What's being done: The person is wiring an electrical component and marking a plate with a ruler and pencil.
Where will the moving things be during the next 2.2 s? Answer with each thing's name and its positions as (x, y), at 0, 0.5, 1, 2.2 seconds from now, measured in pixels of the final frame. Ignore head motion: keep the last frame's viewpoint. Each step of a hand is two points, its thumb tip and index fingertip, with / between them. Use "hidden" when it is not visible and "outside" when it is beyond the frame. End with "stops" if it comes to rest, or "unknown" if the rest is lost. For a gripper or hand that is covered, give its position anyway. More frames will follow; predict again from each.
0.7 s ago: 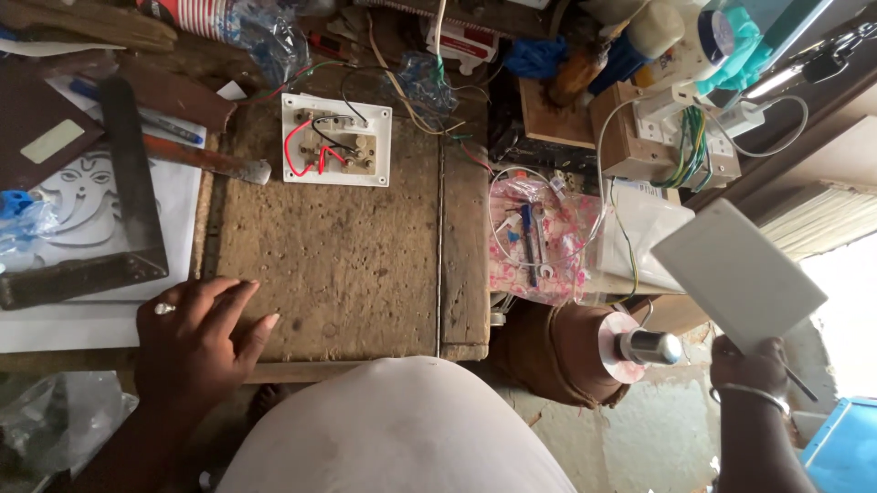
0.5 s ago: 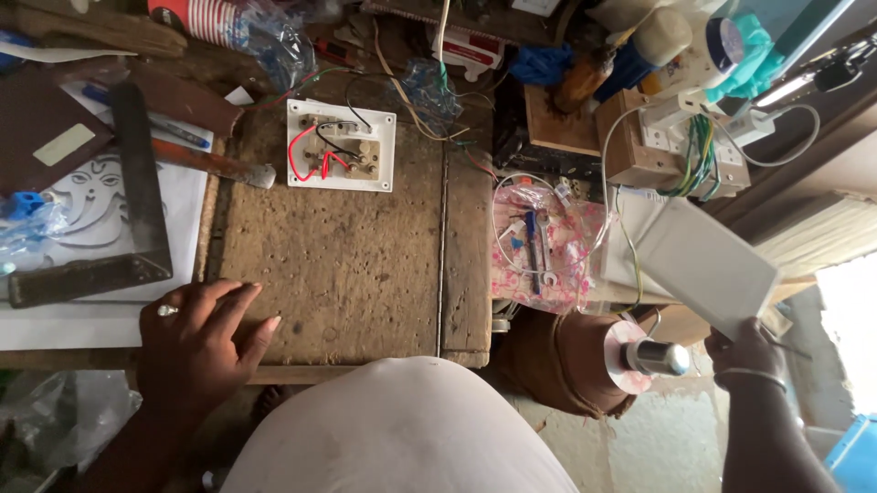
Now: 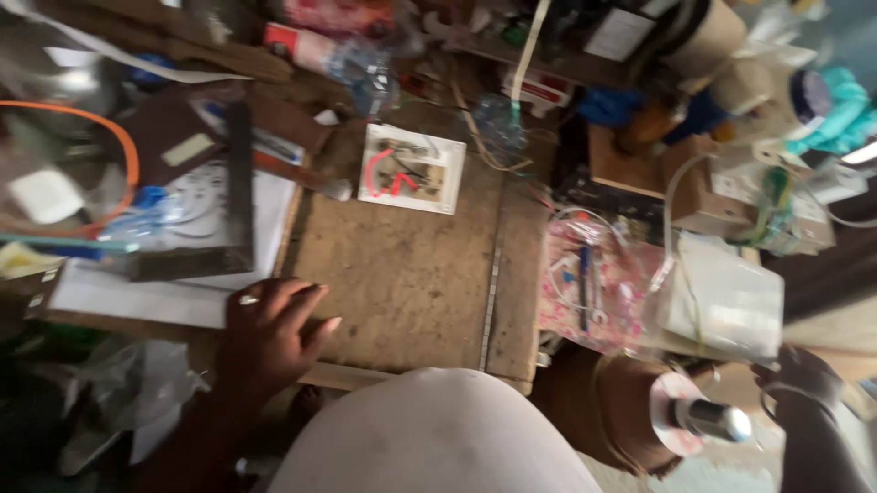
white rectangular plastic plate: (726, 304) (687, 279) stops
red pencil: (768, 408) (654, 386) (527, 361) (506, 359)
left hand: (332, 323)/(319, 288) (183, 254)/(167, 235) outside outside
right hand: (784, 343)/(775, 345) (710, 310)/(714, 295) (508, 329)/(507, 308) (487, 331)/(488, 313)

